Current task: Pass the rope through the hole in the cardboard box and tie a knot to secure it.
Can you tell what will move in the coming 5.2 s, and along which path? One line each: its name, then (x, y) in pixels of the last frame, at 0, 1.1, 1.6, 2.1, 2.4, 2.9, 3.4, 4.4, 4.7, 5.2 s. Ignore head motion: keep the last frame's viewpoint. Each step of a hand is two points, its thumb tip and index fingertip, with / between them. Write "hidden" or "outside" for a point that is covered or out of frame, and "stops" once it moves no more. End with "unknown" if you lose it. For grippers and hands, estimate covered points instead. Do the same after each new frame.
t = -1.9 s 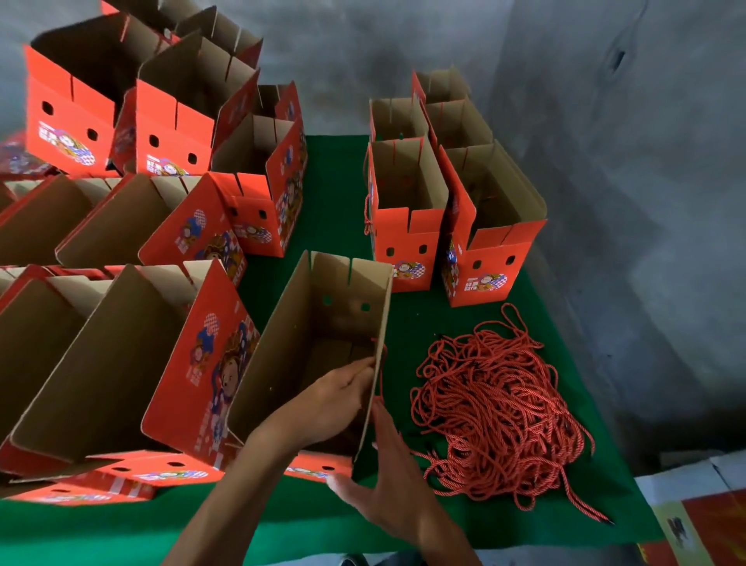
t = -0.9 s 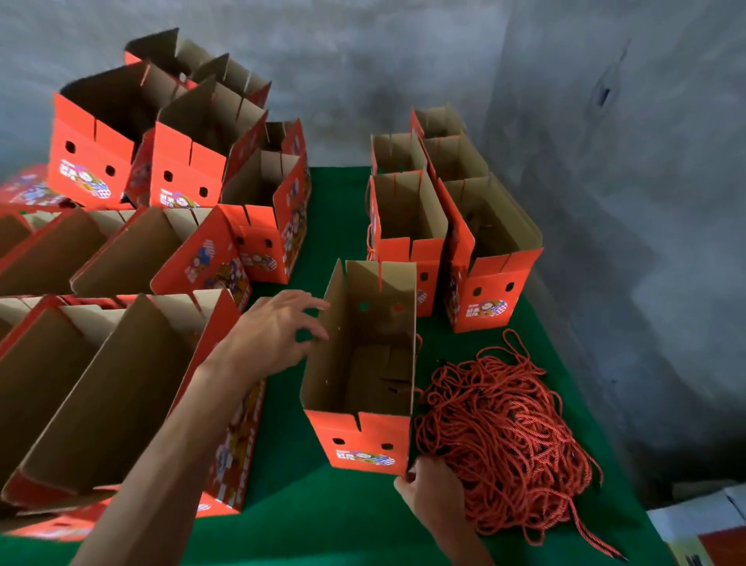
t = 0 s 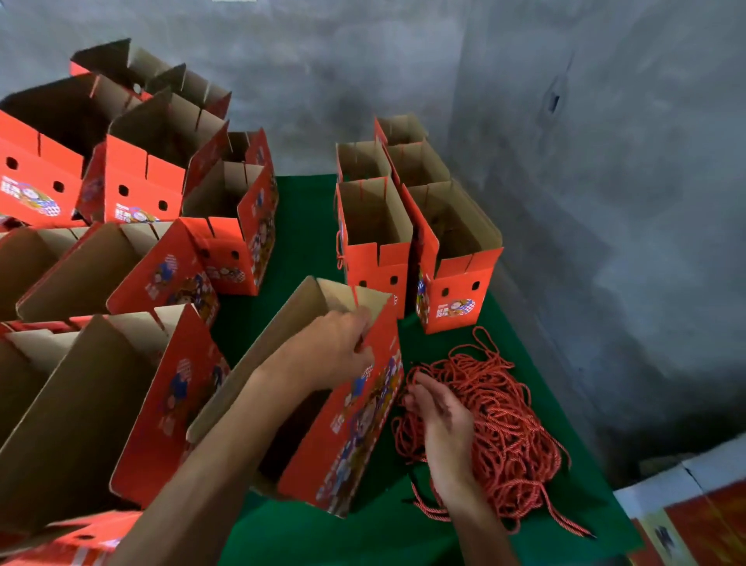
red cardboard box: (309, 397) (294, 428) (284, 423) (277, 419) (286, 414) (286, 415) (276, 420) (277, 420) (271, 422) (265, 420)
red rope: (408, 394) (374, 389) (373, 390) (384, 374) (387, 383) (367, 405) (372, 410) (366, 457) (366, 459) (341, 445)
left hand: (370, 347)/(362, 342) (360, 327)/(373, 372) unknown
right hand: (417, 390)/(415, 378) (377, 386)/(373, 391) (367, 393)/(366, 378) (396, 379)/(380, 393) (398, 404)/(398, 410) (368, 430)/(359, 429) (380, 437)/(381, 441) (391, 448)/(396, 463) (383, 442)/(386, 445) (346, 452)/(340, 454)

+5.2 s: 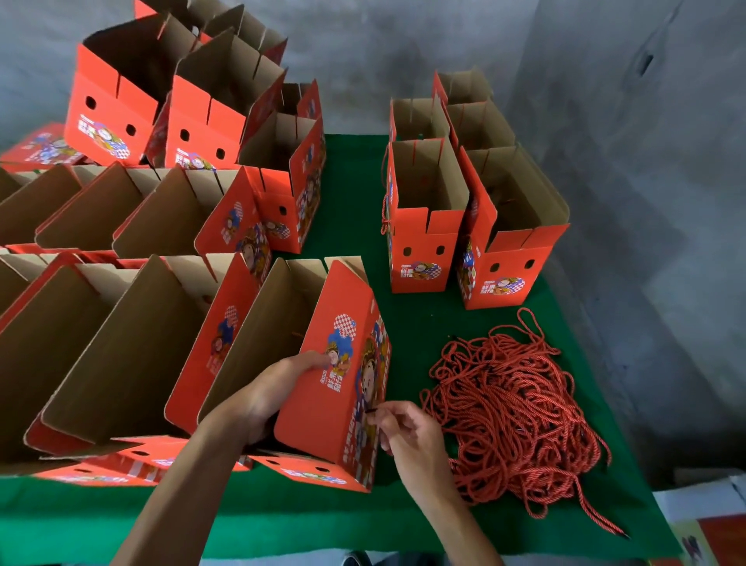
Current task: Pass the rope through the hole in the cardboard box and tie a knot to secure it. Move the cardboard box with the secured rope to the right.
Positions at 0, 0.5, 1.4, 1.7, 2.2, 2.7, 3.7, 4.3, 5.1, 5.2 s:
red cardboard box: (305, 373) (309, 373) (318, 372) (316, 373) (324, 372) (339, 361) (421, 300) (431, 294) (432, 238) (432, 238)
red rope: (375, 407) (371, 399) (385, 369) (382, 364) (377, 350) (405, 337) (453, 313) hidden hidden hidden
left hand: (333, 357)/(340, 373) (339, 356)/(346, 373) (378, 397)/(366, 394) (363, 399)/(357, 398) (300, 356)/(293, 322) (290, 350)/(289, 325) (385, 291)/(391, 293) (394, 276)/(393, 282) (329, 283)/(312, 266) (298, 290)/(278, 272)
right hand: (380, 415)/(374, 416) (369, 410)/(368, 404) (379, 402)/(366, 410) (375, 404)/(362, 395) (354, 408)/(370, 368) (385, 378)/(384, 343) (458, 355)/(470, 350) (391, 397)/(404, 356) (430, 323)/(430, 326) (419, 365)/(427, 360)

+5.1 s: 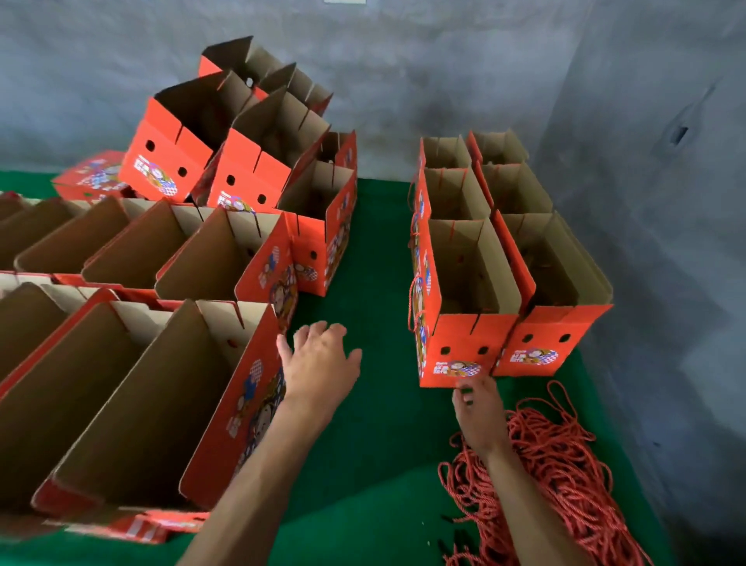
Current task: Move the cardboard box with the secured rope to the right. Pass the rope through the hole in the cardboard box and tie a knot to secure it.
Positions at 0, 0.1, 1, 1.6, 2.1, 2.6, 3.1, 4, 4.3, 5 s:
red cardboard box: (173, 411) (173, 411) (290, 448) (364, 458) (355, 451) (334, 443) (319, 438) (343, 450) (342, 445) (347, 453)
red rope: hidden hidden hidden hidden (443, 473) (447, 477) (443, 443) (413, 413) (419, 411) (442, 407)
left hand: (358, 347)/(341, 326) (326, 353)/(307, 329) (361, 420)/(358, 391) (443, 424)/(445, 432) (426, 421)/(430, 412) (398, 418)/(405, 417) (372, 404)/(380, 408) (402, 407)/(412, 426) (405, 422)/(397, 415) (438, 430)/(430, 436)
right hand: (457, 393)/(456, 396) (440, 437)/(450, 432) (438, 443)/(432, 436) (462, 475)/(463, 458) (443, 509)/(448, 492) (464, 517)/(457, 505) (436, 468)/(441, 472) (412, 413)/(401, 412) (411, 413)/(409, 399) (463, 419)/(452, 425)

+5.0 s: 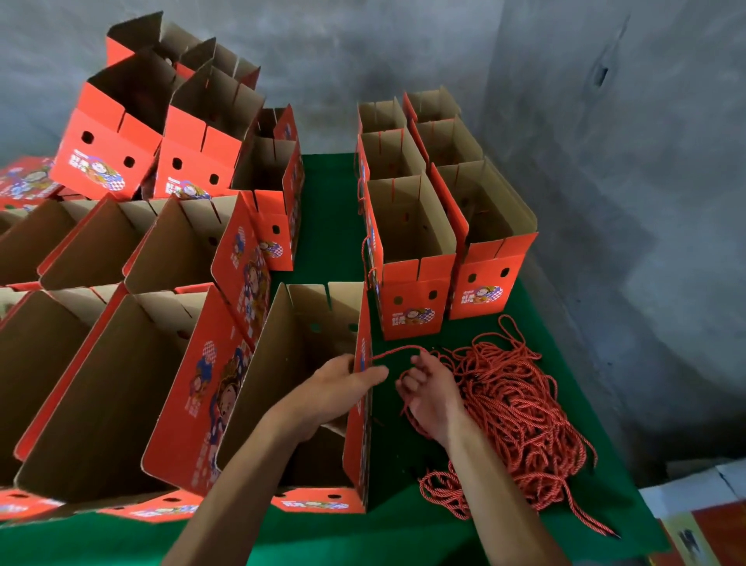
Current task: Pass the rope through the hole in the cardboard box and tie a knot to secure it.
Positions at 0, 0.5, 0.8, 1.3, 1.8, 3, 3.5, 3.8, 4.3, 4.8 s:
red cardboard box: (305, 394) (303, 393) (290, 393) (279, 393) (281, 394) (297, 395) (308, 394) (367, 378) (346, 407) (315, 425)
red rope: (399, 349) (384, 390) (381, 395) (355, 402) (355, 406) (364, 402) hidden hidden hidden hidden
red rope: hidden hidden hidden hidden hidden (418, 426) (409, 377) (470, 365) (458, 364) (398, 376)
left hand: (385, 359)/(382, 368) (355, 375)/(355, 388) (330, 374)/(338, 391) (315, 367)/(326, 383) (320, 370)/(328, 385) (292, 373)/(317, 348) (266, 353)/(281, 333) (315, 366)/(311, 358) (369, 387)/(347, 377) (389, 364)/(385, 361)
right hand: (419, 356)/(409, 363) (378, 423)/(376, 427) (374, 423)/(376, 425) (350, 408)/(348, 413) (348, 408)/(343, 414) (417, 434)/(421, 435) (419, 357)/(416, 356) (470, 350)/(458, 351) (456, 365)/(442, 351) (401, 393)/(414, 367)

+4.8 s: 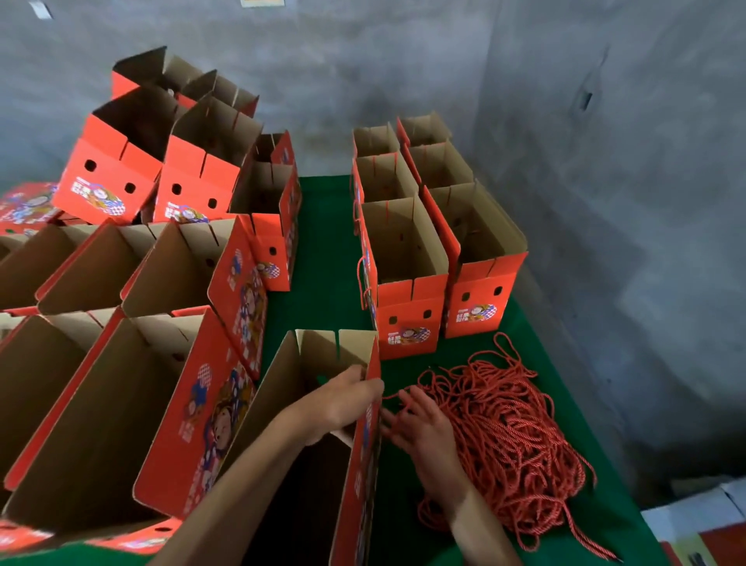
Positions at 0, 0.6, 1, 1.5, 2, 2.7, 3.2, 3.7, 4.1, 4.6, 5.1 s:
red cardboard box: (309, 449) (281, 454) (273, 456) (270, 453) (265, 455) (273, 452) (274, 446) (276, 441) (287, 439) (284, 442) (268, 411)
red rope: (394, 397) (389, 399) (384, 401) (352, 402) (346, 397) (346, 398) (363, 404) (388, 411) (384, 405) (384, 407) (364, 401)
left hand: (383, 385)/(380, 382) (328, 376)/(335, 387) (317, 376)/(324, 388) (314, 360)/(319, 383) (309, 340)/(323, 373) (296, 342)/(332, 398) unknown
right hand: (396, 414)/(410, 387) (427, 461)/(415, 451) (386, 497)/(394, 507) (349, 397)/(349, 402) (344, 396)/(340, 402) (339, 397)/(337, 410) (361, 397)/(354, 400) (423, 409)/(422, 408) (402, 394)/(406, 399) (416, 386)/(419, 388) (372, 422)/(374, 411)

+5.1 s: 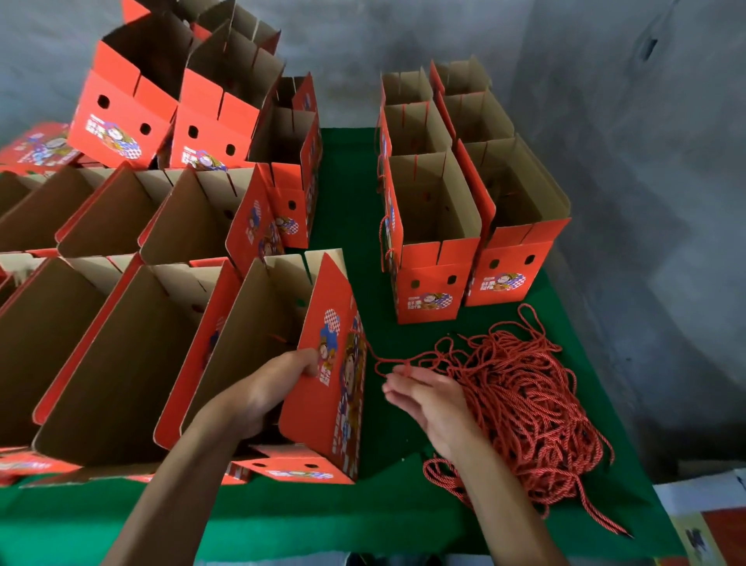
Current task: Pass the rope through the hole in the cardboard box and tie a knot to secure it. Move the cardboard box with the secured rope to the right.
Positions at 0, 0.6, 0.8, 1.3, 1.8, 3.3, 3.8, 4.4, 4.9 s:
red cardboard box: (286, 368) (278, 370) (286, 371) (292, 370) (285, 377) hidden (347, 339) (357, 297) (359, 257)
red rope: hidden hidden hidden hidden hidden hidden hidden (312, 343) (312, 274)
red rope: (382, 364) (359, 382) (363, 380) (365, 359) (358, 360) hidden hidden hidden hidden
left hand: (318, 365)/(328, 367) (320, 353)/(330, 368) (309, 326)/(343, 387) (345, 412)/(353, 397) (327, 373)/(326, 367) unknown
right hand: (389, 385)/(391, 374) (343, 398)/(347, 392) (349, 392)/(353, 397) (357, 384)/(355, 406) (370, 384)/(365, 388) unknown

